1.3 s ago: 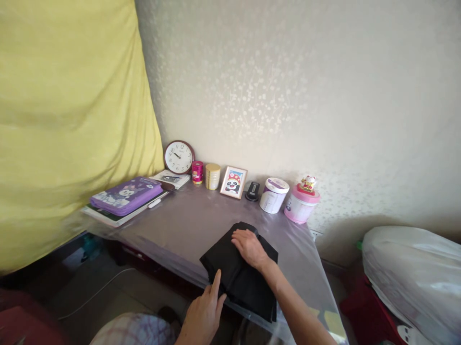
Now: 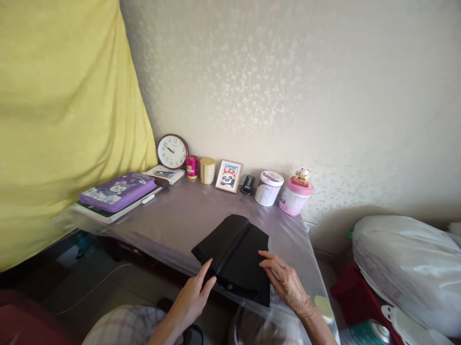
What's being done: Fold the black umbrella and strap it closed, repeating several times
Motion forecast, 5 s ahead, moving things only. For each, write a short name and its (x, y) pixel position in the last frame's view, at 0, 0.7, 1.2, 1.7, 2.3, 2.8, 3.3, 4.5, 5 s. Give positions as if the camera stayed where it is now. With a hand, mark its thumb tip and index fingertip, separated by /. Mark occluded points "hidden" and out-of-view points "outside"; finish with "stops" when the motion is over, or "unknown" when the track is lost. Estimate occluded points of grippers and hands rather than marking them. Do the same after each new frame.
left hand: (214, 275)/(212, 260) (213, 278)/(214, 264) (213, 284)/(208, 257) (213, 288)/(220, 262) stops
right hand: (268, 267)/(260, 267) (224, 225)/(219, 225) (217, 231)/(214, 233) (215, 232)/(214, 232) (238, 226)/(234, 224) (232, 225)/(231, 227) (246, 219)/(242, 218) (258, 249)/(251, 248) (230, 225)/(225, 224)

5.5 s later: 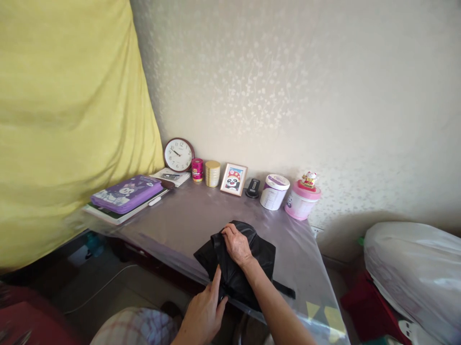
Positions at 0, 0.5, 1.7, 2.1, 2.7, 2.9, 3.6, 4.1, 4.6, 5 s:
left hand: (221, 296)/(220, 267) (222, 296)/(230, 270) (222, 295)/(226, 269) (220, 295)/(224, 268) (221, 293)/(224, 268) (222, 294)/(225, 267) (224, 285)/(219, 262) (223, 292)/(218, 266) (220, 294)/(217, 261) (220, 294)/(223, 264)
right hand: (225, 233)/(221, 234) (225, 234)/(221, 236) (235, 232)/(231, 230) (267, 231)/(262, 229) (278, 283)/(266, 271) (277, 282)/(264, 276) (253, 243)/(247, 240) (224, 227)/(220, 227) (217, 232)/(215, 234) (217, 234)/(214, 237)

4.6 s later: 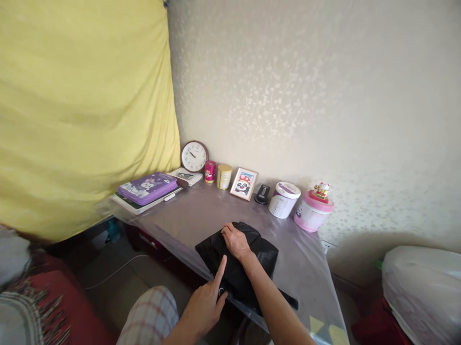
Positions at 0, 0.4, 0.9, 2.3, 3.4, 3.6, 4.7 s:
left hand: (223, 292)/(222, 260) (223, 292)/(227, 264) (223, 292)/(223, 263) (223, 290)/(223, 264) (223, 286)/(222, 262) (225, 278)/(221, 258) (226, 295)/(220, 269)
right hand: (225, 232)/(222, 234) (224, 235)/(221, 237) (234, 246)/(230, 246) (282, 277)/(274, 262) (273, 279)/(265, 277) (273, 264)/(266, 261) (226, 239)/(223, 240)

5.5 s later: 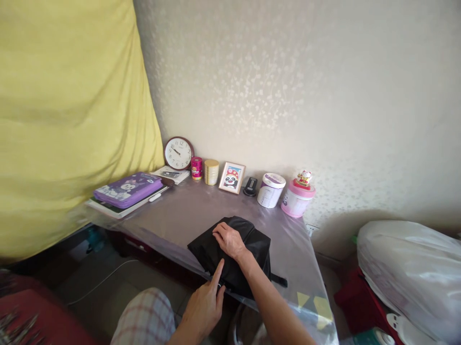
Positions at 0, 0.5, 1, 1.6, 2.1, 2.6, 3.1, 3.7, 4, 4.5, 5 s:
right hand: (216, 234)/(213, 235) (241, 224)/(237, 225) (241, 227)/(237, 226) (230, 251)/(226, 244) (269, 234)/(263, 231) (271, 272)/(259, 265) (264, 256)/(259, 253) (235, 226)/(230, 226) (225, 228)/(221, 228) (222, 230)/(218, 232) (221, 231)/(218, 234)

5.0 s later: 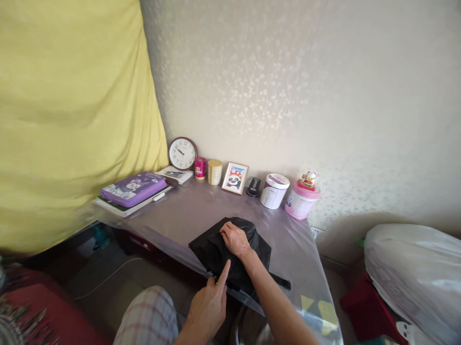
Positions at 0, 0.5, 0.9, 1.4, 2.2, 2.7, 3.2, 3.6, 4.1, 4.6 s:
left hand: (221, 287)/(227, 263) (221, 286)/(223, 262) (221, 286)/(222, 262) (220, 286)/(221, 263) (220, 284)/(220, 262) (220, 284)/(221, 261) (219, 283)/(220, 261) (220, 283)/(220, 260) (218, 277)/(217, 258) (220, 285)/(218, 263)
right hand: (223, 231)/(220, 234) (230, 244)/(226, 244) (241, 221)/(238, 218) (257, 227)/(252, 225) (274, 256)/(266, 245) (273, 270)/(261, 259) (274, 280)/(258, 267) (268, 262)/(258, 258) (242, 230)/(233, 228) (231, 238)/(220, 235)

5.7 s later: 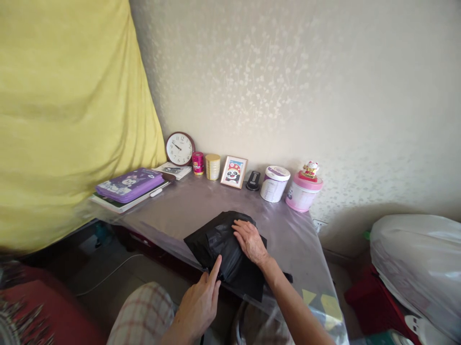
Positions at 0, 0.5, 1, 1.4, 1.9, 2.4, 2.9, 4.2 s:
left hand: (216, 281)/(220, 258) (215, 281)/(217, 258) (215, 276)/(215, 256) (212, 267)/(207, 252) (211, 264)/(207, 249) (214, 268)/(208, 251) (217, 285)/(216, 258) (214, 285)/(222, 260)
right hand: (237, 233)/(232, 227) (242, 226)/(238, 222) (272, 248)/(266, 245) (273, 256)/(265, 242) (264, 250)/(253, 246) (249, 226)/(242, 222) (232, 226)/(225, 226) (232, 245)/(226, 241)

